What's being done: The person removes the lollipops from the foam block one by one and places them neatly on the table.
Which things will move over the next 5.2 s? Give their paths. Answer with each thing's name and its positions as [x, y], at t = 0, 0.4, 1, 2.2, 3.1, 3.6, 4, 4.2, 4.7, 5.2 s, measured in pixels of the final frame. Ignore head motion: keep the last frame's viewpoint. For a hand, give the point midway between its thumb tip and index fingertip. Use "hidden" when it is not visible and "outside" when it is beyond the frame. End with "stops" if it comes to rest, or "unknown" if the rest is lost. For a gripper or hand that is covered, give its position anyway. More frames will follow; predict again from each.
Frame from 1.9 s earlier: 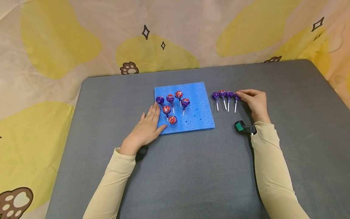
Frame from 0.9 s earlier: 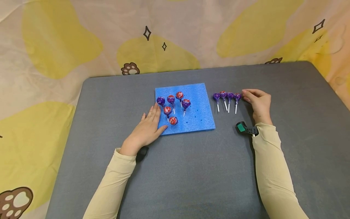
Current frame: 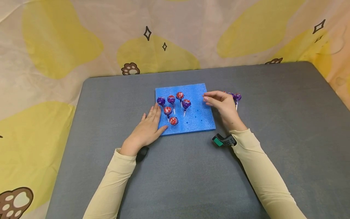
purple wrapped lollipop: [186, 106] [186, 106] [185, 106] [188, 106] [200, 97] [216, 91] [241, 91] [245, 95] [246, 101] [245, 104]
right hand: [202, 96] [192, 102] [186, 106] [189, 103] [203, 94] [220, 87] [244, 87] [248, 92] [248, 97] [245, 99]

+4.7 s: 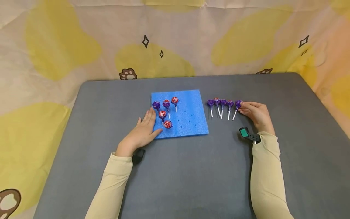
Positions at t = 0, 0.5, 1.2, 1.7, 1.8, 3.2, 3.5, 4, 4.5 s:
right hand: [239, 103] [237, 105] [238, 108] [239, 108] [239, 108] [200, 97] [180, 99] [175, 101] [172, 106]

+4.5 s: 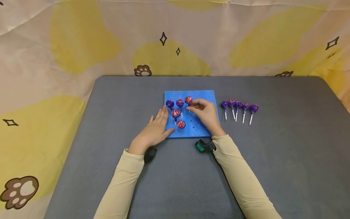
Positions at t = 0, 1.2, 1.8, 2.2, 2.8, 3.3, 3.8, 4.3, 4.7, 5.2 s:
purple and red lollipop: [189, 102] [204, 108] [228, 116] [227, 120] [229, 121] stops
right hand: [187, 106] [200, 113] [224, 120] [225, 123] [227, 124] [229, 126] [233, 127] [227, 122] [205, 119] [187, 123]

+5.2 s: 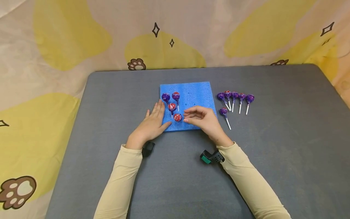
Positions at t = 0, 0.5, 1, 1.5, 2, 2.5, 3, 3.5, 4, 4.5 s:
purple and red lollipop: [178, 118] [178, 118] [177, 118] [180, 116] [187, 117] [190, 116] [193, 116] [198, 115] [203, 113] [212, 112]
right hand: [182, 117] [176, 118] [176, 118] [176, 116] [182, 116] [185, 116] [189, 115] [196, 111] [205, 106] [215, 104]

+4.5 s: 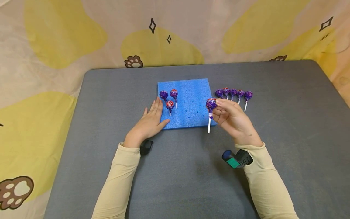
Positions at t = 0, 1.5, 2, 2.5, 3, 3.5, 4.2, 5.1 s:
purple and red lollipop: [211, 109] [230, 111] stops
right hand: [213, 102] [228, 105] [227, 107] [228, 108] [231, 105] [219, 100] [173, 102] [171, 105]

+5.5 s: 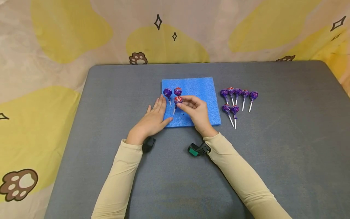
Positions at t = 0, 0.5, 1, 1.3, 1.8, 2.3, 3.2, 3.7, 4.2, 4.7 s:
purple and red lollipop: [177, 102] [180, 101] [188, 103] [194, 105] [199, 105] [216, 102] [243, 105] [243, 110] stops
right hand: [176, 101] [179, 100] [189, 102] [196, 104] [202, 103] [218, 99] [245, 101] [245, 108] [243, 108] [241, 108]

